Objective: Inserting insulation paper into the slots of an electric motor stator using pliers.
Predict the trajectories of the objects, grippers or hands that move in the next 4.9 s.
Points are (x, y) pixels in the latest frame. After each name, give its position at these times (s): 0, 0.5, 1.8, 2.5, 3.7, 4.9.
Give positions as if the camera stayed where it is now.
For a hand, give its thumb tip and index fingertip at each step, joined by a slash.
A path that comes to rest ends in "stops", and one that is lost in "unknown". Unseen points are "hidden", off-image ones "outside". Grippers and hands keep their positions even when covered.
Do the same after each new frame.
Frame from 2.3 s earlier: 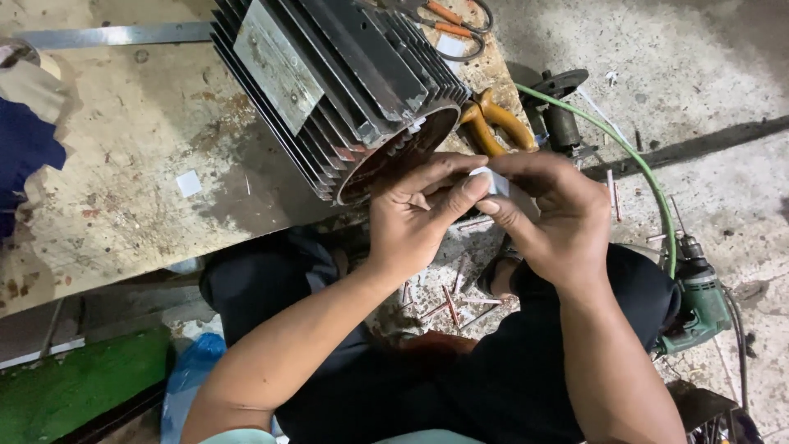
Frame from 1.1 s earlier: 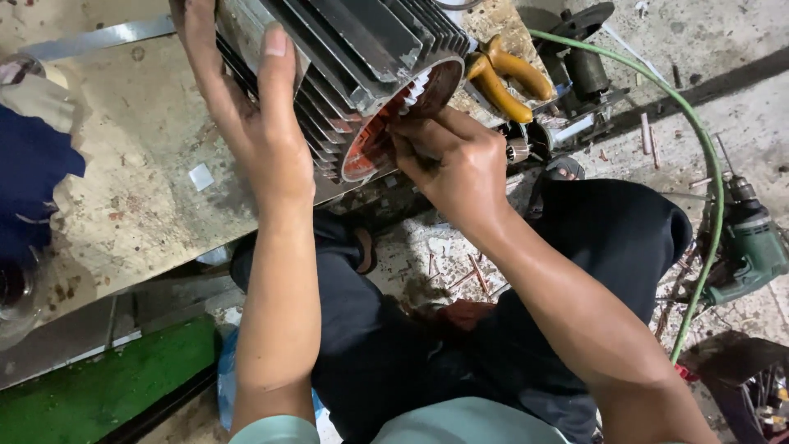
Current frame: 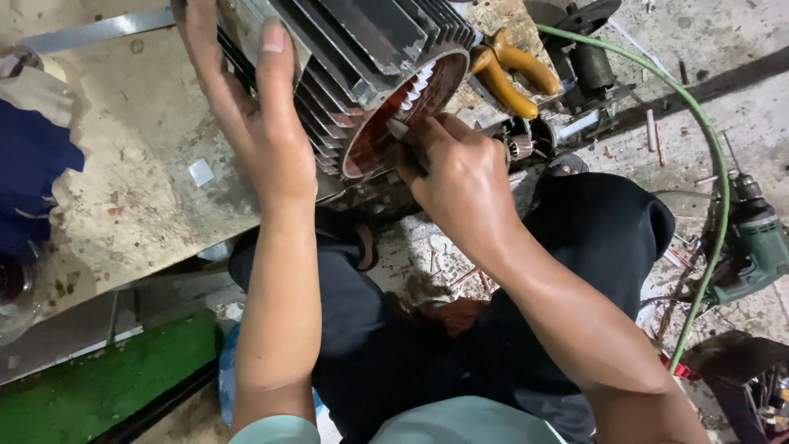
black finned motor stator: (345, 54) (345, 56) (349, 57) (344, 58) (334, 42) (334, 42)
yellow-handled long-nose pliers: (493, 59) (493, 59) (493, 59) (493, 59) (505, 49) (574, 14)
left hand: (270, 51)/outside (268, 51)/outside (267, 55)/outside (262, 53)/(210, 1) (496, 189)/(513, 127) (508, 147)/(524, 89)
right hand: (403, 151)/(424, 132) (397, 143)/(395, 117) (394, 144)/(402, 131) (392, 125)/(409, 122) (497, 77)/(504, 25) (545, 47)/(565, 4)

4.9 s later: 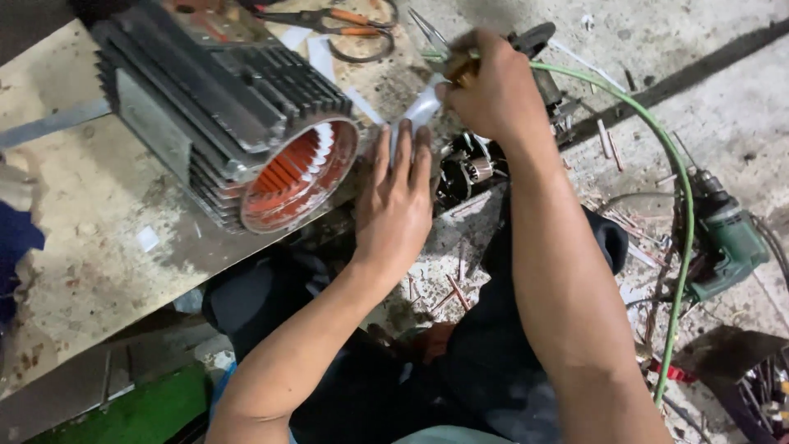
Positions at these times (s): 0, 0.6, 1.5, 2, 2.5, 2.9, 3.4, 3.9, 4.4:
yellow-handled long-nose pliers: (456, 64) (465, 43) (496, 71) (486, 94) (479, 79) (444, 42) (499, 60) (492, 135) (474, 151)
white insulation paper strip: (417, 113) (414, 98) (427, 123) (420, 133) (420, 163) (423, 159) (414, 153) (402, 171) (395, 171)
white insulation paper strip: hidden hidden (378, 101) (378, 101) (378, 101) (395, 99) (409, 102) stops
left hand: (423, 183)/(423, 133) (467, 171)/(427, 107) (437, 134)/(432, 108) (416, 142)/(420, 125) (423, 182)/(427, 187) (422, 177)/(421, 160) (410, 164)/(416, 126) (419, 173)/(422, 150) (414, 168)/(415, 144)
right hand: (441, 93)/(450, 55) (441, 55)/(469, 0) (450, 94)/(458, 66) (444, 126)/(451, 139) (445, 82)/(471, 86) (405, 75)/(437, 51) (452, 64)/(462, 97) (435, 163)/(451, 170) (427, 143)/(440, 153)

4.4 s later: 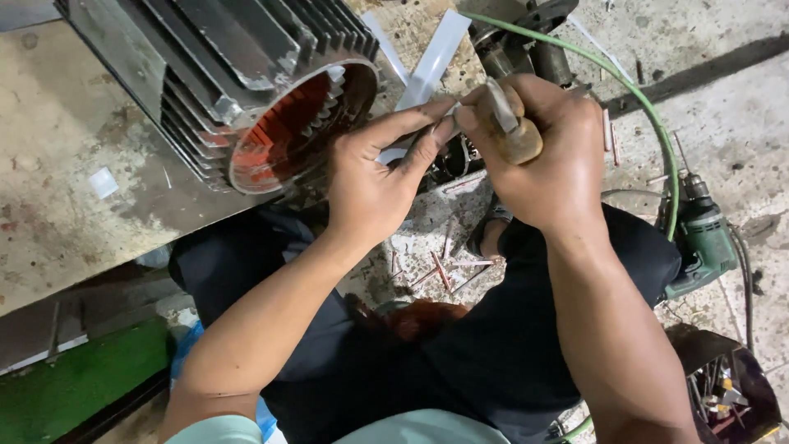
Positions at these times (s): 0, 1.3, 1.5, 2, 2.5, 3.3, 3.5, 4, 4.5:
yellow-handled long-nose pliers: (512, 126) (482, 143) (486, 139) (479, 134) (480, 138) (489, 140) (516, 122) (512, 134) (496, 147)
white insulation paper strip: (417, 138) (379, 133) (378, 128) (382, 133) (382, 138) (369, 144) (405, 124) (419, 144) (400, 157)
left hand: (440, 138)/(444, 108) (425, 111)/(434, 99) (417, 107)/(428, 98) (420, 115)/(418, 105) (413, 109)/(427, 115) (413, 124)/(419, 107) (421, 130)/(433, 92) (429, 153)/(429, 129) (426, 149)/(434, 129)
right hand: (460, 109)/(473, 123) (439, 124)/(448, 119) (432, 126)/(442, 113) (435, 125)/(445, 119) (431, 128)/(436, 125) (430, 128)/(442, 116) (446, 110)/(453, 110) (456, 135)/(460, 135) (446, 136)/(448, 132)

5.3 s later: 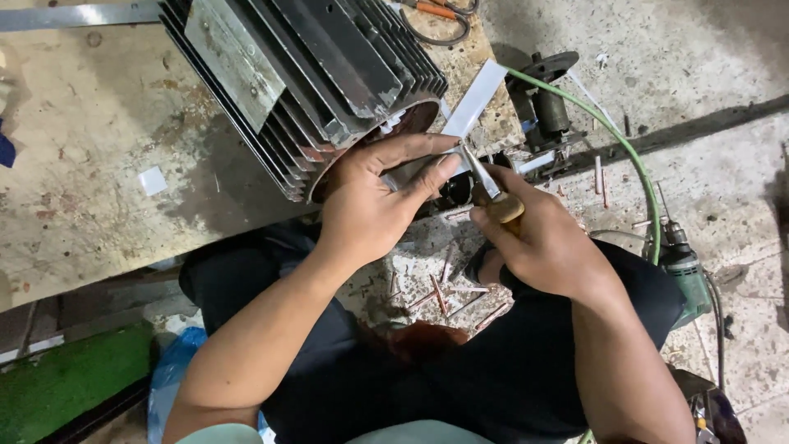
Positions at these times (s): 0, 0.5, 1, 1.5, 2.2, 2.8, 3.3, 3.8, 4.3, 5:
yellow-handled long-nose pliers: (498, 200) (488, 190) (501, 193) (508, 181) (562, 157) (553, 174) (541, 178) (534, 190) (537, 178) (527, 192)
white insulation paper strip: (417, 170) (438, 170) (461, 161) (456, 194) (495, 155) (461, 181) (476, 180) (478, 169) (431, 184) (433, 189)
left hand: (455, 164)/(454, 149) (453, 156)/(452, 142) (470, 164)/(461, 153) (467, 162)/(469, 144) (471, 192)/(473, 138) (480, 181)/(491, 160) (463, 183)/(477, 162) (461, 181)/(483, 154) (472, 166)/(472, 150) (478, 187)/(484, 163)
right hand: (472, 227)/(469, 178) (454, 192)/(476, 159) (438, 213)/(455, 170) (483, 176)/(480, 151) (504, 165)/(506, 175) (494, 171)/(545, 206) (487, 180)/(485, 183) (486, 169)/(496, 177) (485, 168)/(504, 185) (485, 174)/(496, 181)

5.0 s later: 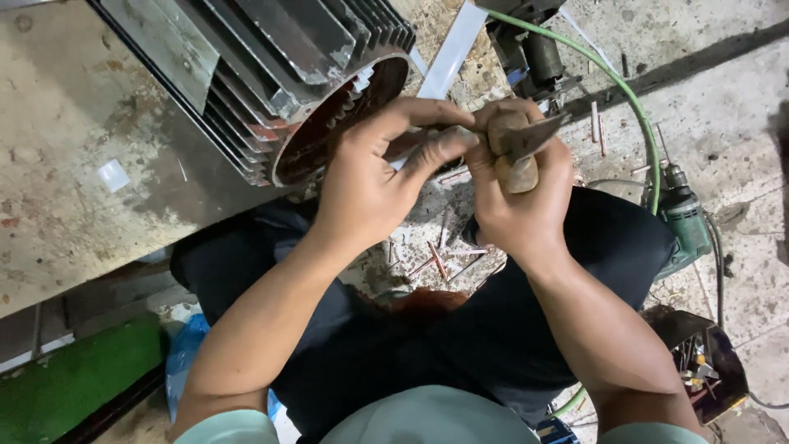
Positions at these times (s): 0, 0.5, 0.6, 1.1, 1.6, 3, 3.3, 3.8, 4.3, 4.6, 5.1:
yellow-handled long-nose pliers: (515, 150) (481, 187) (481, 189) (468, 190) (464, 173) (455, 65) stops
white insulation paper strip: (413, 155) (420, 157) (417, 159) (422, 162) (412, 149) (415, 200) (425, 208) (426, 223) (418, 165) (475, 150) (436, 182)
left hand: (462, 149)/(467, 122) (424, 157)/(437, 141) (426, 161)/(437, 145) (422, 161)/(424, 153) (419, 153)/(417, 134) (417, 185)/(411, 149) (426, 181)/(423, 154) (429, 182)/(424, 151) (399, 168)/(390, 140) (451, 200)/(446, 168) (431, 169)/(422, 131)
right hand: (470, 134)/(482, 141) (452, 202)/(438, 165) (453, 204)/(441, 157) (432, 198)/(443, 159) (439, 183)/(454, 128) (454, 162)/(436, 152) (433, 158)/(436, 151) (435, 157)/(434, 142) (435, 201)/(435, 194) (512, 109)/(510, 104) (441, 150)/(448, 136)

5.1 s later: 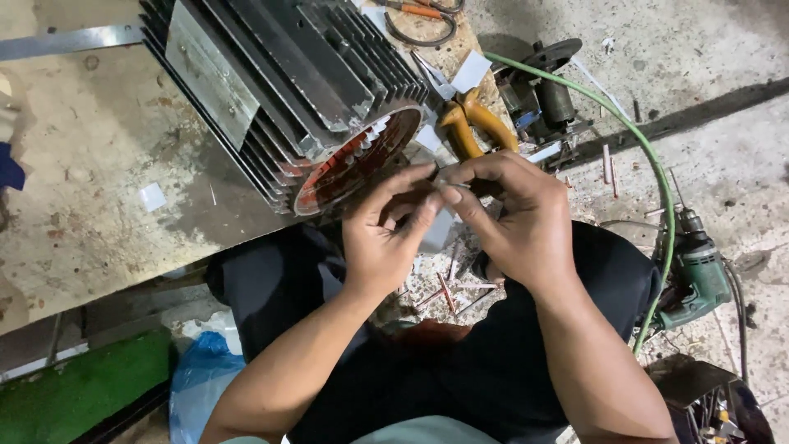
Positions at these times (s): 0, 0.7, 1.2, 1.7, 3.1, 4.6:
black finned motor stator: (281, 91) (281, 91) (281, 91) (281, 91) (287, 99) (252, 114)
white insulation paper strip: (439, 220) (449, 237) (446, 223) (435, 203) (350, 168) (351, 161)
left hand: (436, 207)/(429, 173) (447, 202)/(449, 183) (434, 195)/(429, 179) (411, 189)/(407, 171) outside/(160, 9) (90, 4)/(113, 14)
right hand: (444, 192)/(451, 179) (469, 180)/(448, 174) (450, 174)/(451, 155) (414, 212)/(410, 186) (356, 182)/(352, 168) (352, 179)/(353, 166)

